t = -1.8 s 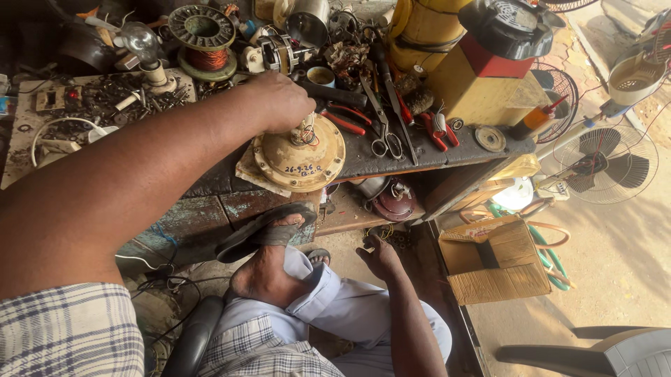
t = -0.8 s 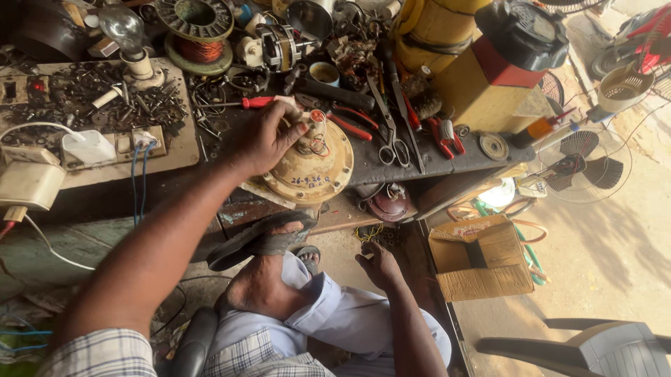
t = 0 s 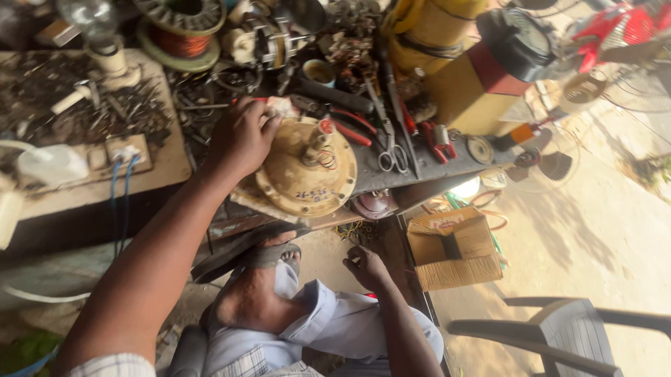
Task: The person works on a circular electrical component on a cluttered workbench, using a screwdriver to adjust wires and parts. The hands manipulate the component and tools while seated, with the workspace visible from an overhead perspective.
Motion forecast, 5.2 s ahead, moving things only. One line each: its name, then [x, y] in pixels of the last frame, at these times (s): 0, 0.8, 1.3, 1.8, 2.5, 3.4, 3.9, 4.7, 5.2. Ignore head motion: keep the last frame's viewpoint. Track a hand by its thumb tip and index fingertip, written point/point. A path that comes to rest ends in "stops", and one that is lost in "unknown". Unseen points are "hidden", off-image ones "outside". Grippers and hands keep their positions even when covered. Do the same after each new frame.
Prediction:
red-handled screwdriver: [404, 111] [414, 134] [422, 151] [354, 233] [351, 194] [345, 188] [341, 189] [328, 201] [330, 201]
left hand: [278, 123]/[266, 118] [289, 150]/[283, 125] [294, 156]/[293, 125] [312, 171]/[313, 116] [327, 183]/[311, 109] [351, 172]/[319, 106] [343, 174]/[317, 111] [337, 177]/[316, 116] [341, 176]/[320, 123]
right hand: [346, 262]/[351, 257] [412, 126]/[415, 119] [432, 178]/[432, 168] [366, 261]/[372, 247] [374, 219]/[371, 204] [358, 209]/[353, 193] [345, 206]/[351, 192] [333, 221]/[342, 204] [338, 223]/[339, 202]

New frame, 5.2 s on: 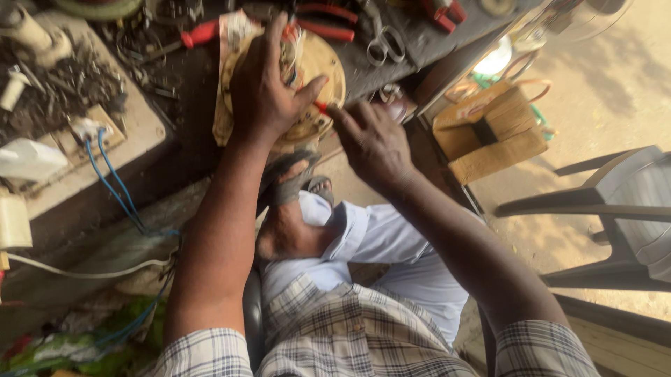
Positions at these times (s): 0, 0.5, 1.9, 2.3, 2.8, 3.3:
right hand: [338, 128]/[331, 104] [334, 127]/[336, 116] [329, 103]/[331, 100] [333, 112]/[338, 104] [337, 111]/[343, 106] [338, 114]/[342, 104]

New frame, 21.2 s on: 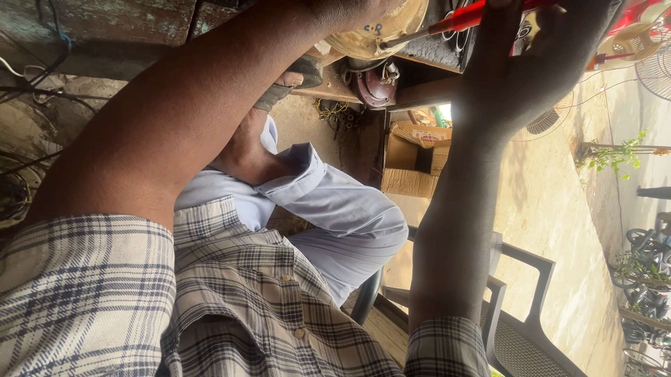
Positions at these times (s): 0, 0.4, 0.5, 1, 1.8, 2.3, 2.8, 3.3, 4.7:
red-handled screwdriver: [449, 24] [447, 27] [451, 26] [490, 24] [508, 25] [501, 39] [410, 137] [391, 140] [383, 142]
right hand: outside [527, 5]/outside [525, 1]/outside [520, 5]/outside [509, 27]/outside [501, 36]/outside [441, 144]/[443, 139] [414, 144]/[413, 142] [406, 140]/[408, 138]

